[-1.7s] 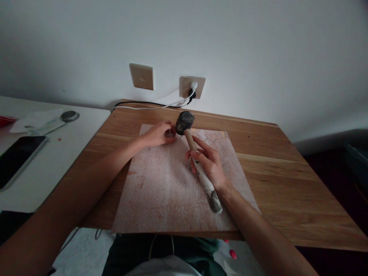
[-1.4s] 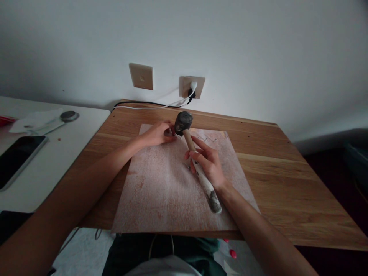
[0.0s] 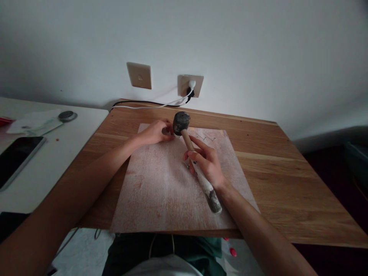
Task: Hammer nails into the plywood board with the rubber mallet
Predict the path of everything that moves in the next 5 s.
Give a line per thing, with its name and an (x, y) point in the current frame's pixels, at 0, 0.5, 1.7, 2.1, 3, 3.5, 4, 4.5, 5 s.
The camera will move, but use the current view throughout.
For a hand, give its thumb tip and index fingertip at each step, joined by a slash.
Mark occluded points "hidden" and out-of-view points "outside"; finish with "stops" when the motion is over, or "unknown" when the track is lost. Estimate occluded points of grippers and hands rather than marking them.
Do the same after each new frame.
rubber mallet with wooden handle: (194, 159) (194, 160) (193, 161) (194, 161) (195, 158) (194, 160) (195, 158) (194, 161) (204, 157)
left hand: (172, 137)/(172, 136) (172, 137)/(174, 134) (176, 140)/(178, 130) (177, 140)/(178, 132) (175, 138)/(176, 134) (177, 141)/(179, 131) (174, 138)/(177, 134) (177, 143)/(178, 129) (179, 156)/(180, 156)
right hand: (187, 152)/(183, 136) (185, 153)/(182, 137) (185, 154)/(180, 138) (184, 154)/(179, 138) (188, 153)/(182, 136) (186, 153)/(181, 139) (188, 152)/(183, 136) (185, 154)/(181, 138) (195, 145)/(191, 135)

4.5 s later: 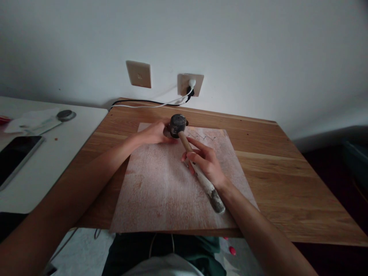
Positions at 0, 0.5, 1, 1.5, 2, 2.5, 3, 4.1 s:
rubber mallet with wooden handle: (194, 160) (204, 157) (203, 157) (199, 156) (189, 148) (190, 152) (189, 153) (185, 159)
left hand: (177, 142)/(178, 129) (179, 155)/(180, 155) (180, 166)/(188, 170) (160, 133)/(165, 130) (164, 134)/(167, 133) (164, 135)/(170, 134) (164, 136)/(170, 133) (164, 136)/(167, 127)
right hand: (185, 153)/(181, 137) (195, 144)/(191, 135) (192, 145)/(189, 134) (189, 148)/(188, 132) (177, 142)/(175, 126) (179, 145)/(179, 129) (178, 146)/(176, 130) (174, 156)/(173, 136)

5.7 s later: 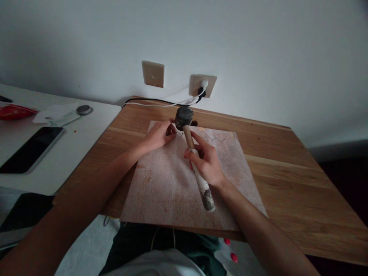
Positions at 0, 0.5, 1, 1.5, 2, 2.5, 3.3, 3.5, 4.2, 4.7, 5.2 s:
rubber mallet with wooden handle: (194, 155) (193, 159) (191, 159) (193, 158) (214, 147) (210, 149) (196, 156) stops
left hand: (174, 135)/(178, 128) (173, 136)/(177, 127) (173, 136)/(176, 129) (173, 136)/(177, 128) (191, 161)/(198, 161) (184, 155)/(190, 159) (164, 131)/(166, 131) (164, 132)/(166, 133) (164, 133)/(168, 135) stops
right hand: (184, 153)/(185, 132) (183, 155)/(182, 136) (183, 156)/(181, 137) (183, 154)/(183, 135) (206, 138)/(206, 122) (203, 139)/(203, 122) (187, 149)/(184, 132) (189, 147)/(188, 130) stops

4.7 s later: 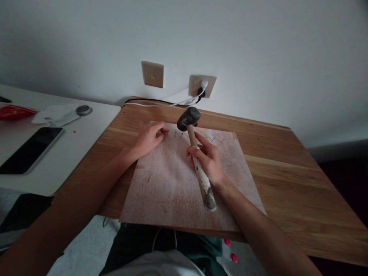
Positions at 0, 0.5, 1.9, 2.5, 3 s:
rubber mallet with wooden handle: (197, 156) (197, 156) (184, 158) (184, 157) (182, 160)
left hand: (163, 132)/(166, 134) (164, 134)/(167, 136) (167, 135)/(170, 126) stops
right hand: (188, 148)/(187, 131) (187, 148)/(187, 131) (175, 151)/(175, 133) (175, 153)/(177, 132) (173, 154)/(174, 135)

